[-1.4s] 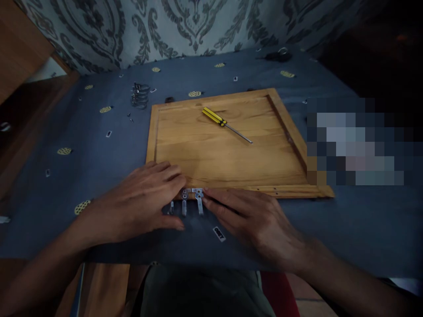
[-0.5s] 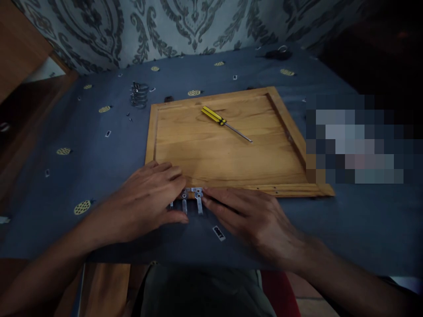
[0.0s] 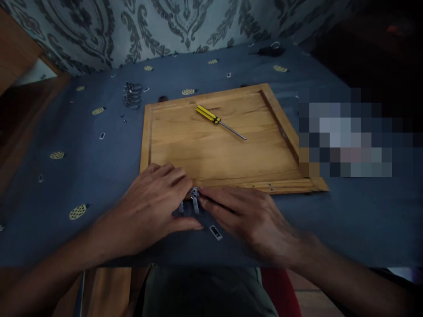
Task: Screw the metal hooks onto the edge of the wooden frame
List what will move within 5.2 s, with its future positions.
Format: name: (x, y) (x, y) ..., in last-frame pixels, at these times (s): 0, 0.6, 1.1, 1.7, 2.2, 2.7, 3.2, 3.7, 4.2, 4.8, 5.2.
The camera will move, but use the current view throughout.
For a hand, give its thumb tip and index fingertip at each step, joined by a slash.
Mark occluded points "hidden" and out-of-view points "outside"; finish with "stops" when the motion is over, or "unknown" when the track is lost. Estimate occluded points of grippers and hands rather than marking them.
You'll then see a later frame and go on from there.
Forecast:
silver metal four-hook rail: (186, 199) (189, 200) (188, 200) (188, 201) (173, 198) (173, 196) (176, 196) (174, 197) (173, 197) (174, 203) (174, 202)
left hand: (202, 224)/(186, 198) (200, 215)/(189, 197) (200, 216)/(191, 195) (200, 216)/(191, 195) (164, 151)/(164, 155) (147, 136)/(149, 141) (117, 119)/(111, 114) (127, 112)/(121, 108) unknown
right hand: (211, 207)/(201, 203) (212, 205)/(201, 204) (211, 208)/(201, 204) (210, 209)/(202, 206) (212, 207)/(200, 204) (215, 208)/(198, 204) (220, 200)/(197, 201) (220, 200)/(198, 201) (210, 205)/(199, 206) stops

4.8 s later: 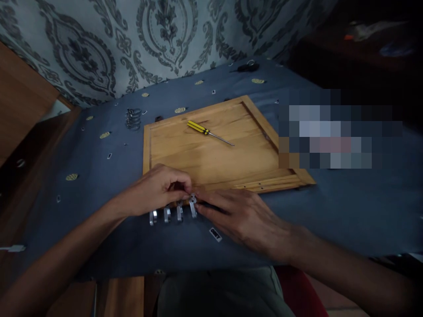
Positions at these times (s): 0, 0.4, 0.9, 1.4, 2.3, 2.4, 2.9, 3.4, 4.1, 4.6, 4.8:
left hand: (189, 194)/(186, 200) (188, 196)/(188, 200) (192, 195)/(191, 198) (187, 196)/(187, 197) (191, 192)/(190, 199) (192, 192)/(189, 200) (191, 193)/(195, 196) (193, 191)/(192, 199) (124, 141)/(124, 138) (130, 144)/(127, 139) (130, 144)/(127, 138)
right hand: (207, 207)/(197, 209) (205, 208)/(197, 208) (206, 207)/(195, 208) (206, 207)/(198, 210) (206, 207)/(197, 209) (206, 208)/(198, 209) (206, 208)/(197, 209) (205, 207)/(197, 209) (214, 204)/(196, 208) (216, 203)/(196, 207) (211, 206)/(197, 210)

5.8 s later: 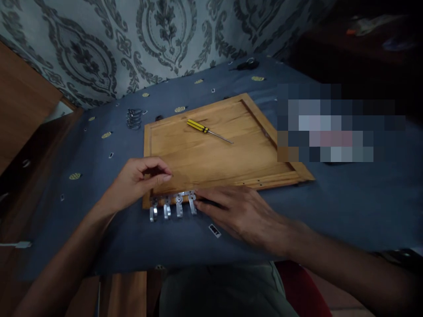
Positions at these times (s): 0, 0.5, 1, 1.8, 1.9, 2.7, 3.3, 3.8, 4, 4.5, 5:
left hand: (172, 175)/(168, 177) (186, 194)/(187, 200) (188, 194)/(185, 202) (191, 194)/(189, 202) (190, 195)/(190, 202) (189, 194)/(190, 201) (191, 194)/(194, 198) (192, 195)/(188, 204) (189, 194)/(186, 204) (188, 194)/(186, 192) (193, 195)/(189, 190)

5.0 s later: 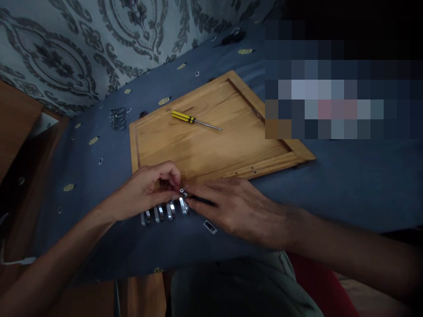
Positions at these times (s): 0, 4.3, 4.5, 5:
left hand: (183, 193)/(178, 188) (176, 192)/(175, 195) (174, 192)/(172, 196) (178, 194)/(179, 199)

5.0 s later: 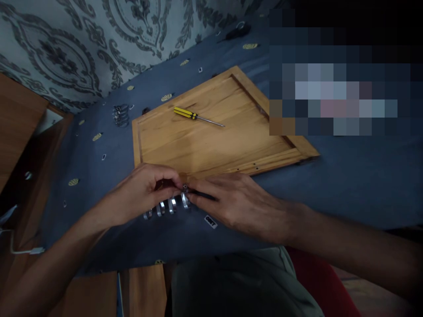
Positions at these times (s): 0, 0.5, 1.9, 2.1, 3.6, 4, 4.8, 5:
left hand: (180, 189)/(180, 194) (183, 192)/(179, 192) (182, 189)/(184, 197) (180, 182)/(179, 185) (176, 180)/(184, 184) (169, 185)/(186, 193) (168, 180)/(181, 187) (164, 180)/(181, 185)

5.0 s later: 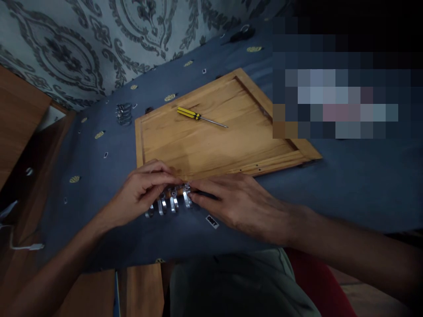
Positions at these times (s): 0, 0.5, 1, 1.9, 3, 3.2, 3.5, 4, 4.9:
silver metal four-hook rail: (169, 201) (172, 201) (185, 201) (184, 201) (177, 199) (176, 199) (177, 198) (182, 195) (183, 196)
yellow-handled screwdriver: (198, 116) (198, 116) (198, 116) (198, 116) (198, 116) (198, 116) (198, 116) (197, 119) (201, 159)
left hand: (167, 179)/(184, 184) (170, 187)/(183, 183) (178, 202)/(192, 191) (181, 202)/(190, 191) (192, 207)/(184, 186) (193, 206)/(185, 189) (193, 206)/(185, 193) stops
right hand: (201, 198)/(192, 198) (200, 196)/(191, 197) (199, 198)/(194, 198) (200, 198)/(194, 198) (200, 198)/(192, 199) (201, 196)/(193, 199) (200, 195)/(191, 199) (207, 131)/(196, 128) (168, 161)/(200, 144)

